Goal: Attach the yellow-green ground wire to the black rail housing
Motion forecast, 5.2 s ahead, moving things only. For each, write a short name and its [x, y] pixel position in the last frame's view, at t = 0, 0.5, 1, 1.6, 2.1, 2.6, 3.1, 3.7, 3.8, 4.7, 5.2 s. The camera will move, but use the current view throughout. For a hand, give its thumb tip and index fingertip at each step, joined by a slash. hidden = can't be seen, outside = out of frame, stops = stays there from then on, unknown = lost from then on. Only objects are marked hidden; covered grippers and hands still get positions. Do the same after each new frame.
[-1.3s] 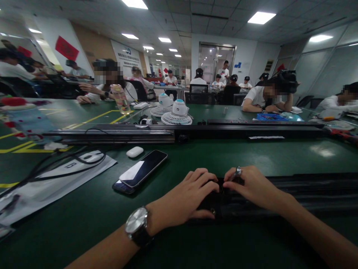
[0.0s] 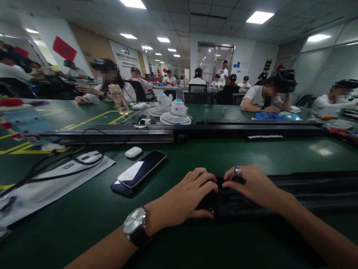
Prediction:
left hand: [214, 220]/[219, 194] [214, 220]/[220, 194] [215, 220]/[219, 193] [215, 219]/[218, 194] [216, 221]/[218, 195] [215, 225]/[218, 197] [210, 224]/[219, 199] [216, 225]/[220, 194] [216, 226]/[220, 194] [216, 215]/[221, 189] [215, 210]/[221, 185]

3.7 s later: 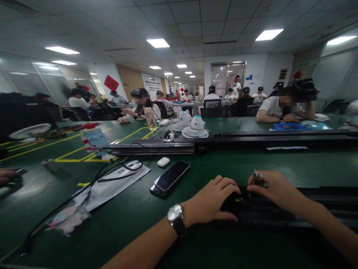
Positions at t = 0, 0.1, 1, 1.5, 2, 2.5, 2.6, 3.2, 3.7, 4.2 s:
small metal hex key: [249, 194] [248, 193] [243, 193] [243, 192] [242, 190] [243, 191] [243, 191] [245, 190] [243, 191] [243, 188]
left hand: [240, 224]/[242, 197] [240, 225]/[242, 197] [240, 215]/[243, 192] [238, 211]/[242, 188] [234, 199]/[237, 180] [235, 202]/[239, 184] [235, 203]/[239, 184] [235, 203]/[241, 186] [234, 203]/[241, 189] [234, 203]/[240, 189]

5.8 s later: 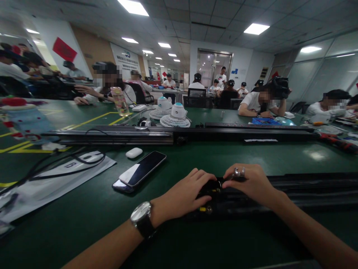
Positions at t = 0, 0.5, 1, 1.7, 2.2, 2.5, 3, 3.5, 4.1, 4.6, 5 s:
small metal hex key: [220, 185] [219, 186] [219, 187] [220, 187] [221, 186] [221, 185] [219, 187] [228, 180] [225, 183] [225, 185] [222, 186]
right hand: [223, 185]/[225, 181] [221, 183]/[223, 181] [222, 184]/[222, 183] [221, 184]/[224, 181] [222, 188]/[223, 185] [223, 185]/[226, 181] [221, 185]/[223, 182] [226, 176]/[227, 178] [224, 178]/[223, 183] [225, 177]/[226, 180] [222, 182]/[223, 183]

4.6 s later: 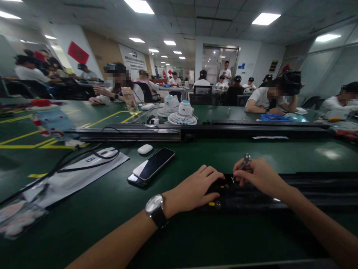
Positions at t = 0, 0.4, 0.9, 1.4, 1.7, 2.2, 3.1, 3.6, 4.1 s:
right hand: [234, 172]/[235, 175] [230, 177]/[231, 178] [232, 180]/[229, 183] [231, 177]/[230, 178] [233, 179]/[229, 182] [231, 175]/[231, 177] [230, 179]/[230, 181] [232, 176]/[231, 179] [232, 171]/[232, 173]

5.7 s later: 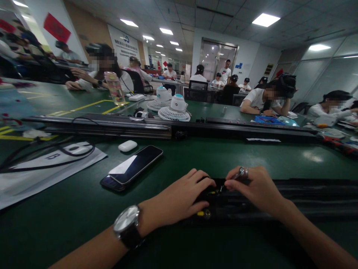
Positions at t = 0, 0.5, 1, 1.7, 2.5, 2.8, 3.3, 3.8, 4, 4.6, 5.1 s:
right hand: [226, 181]/[227, 184] [222, 184]/[224, 187] [227, 181]/[228, 183] [223, 185]/[225, 186] [227, 184]/[228, 185] [227, 187]/[226, 187] [228, 185]/[226, 185] [231, 188]/[226, 190] [232, 184]/[231, 184] [230, 185]/[226, 186] [234, 184]/[229, 184]

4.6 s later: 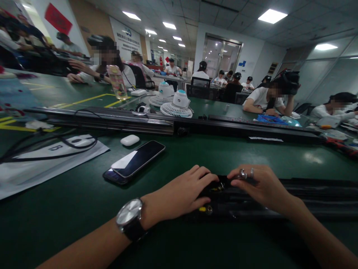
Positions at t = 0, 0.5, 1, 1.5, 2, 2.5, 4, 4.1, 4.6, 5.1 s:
small metal hex key: [224, 182] [225, 181] [226, 184] [227, 181] [230, 177] [232, 180] [224, 181] [223, 177] [225, 184] [224, 184]
right hand: [233, 182]/[229, 182] [237, 180]/[232, 180] [233, 179]/[231, 179] [232, 181]/[228, 182] [236, 174]/[234, 175] [236, 171]/[234, 175] [234, 184]/[226, 186] [236, 180]/[228, 181] [231, 180]/[227, 182] [231, 184]/[226, 185]

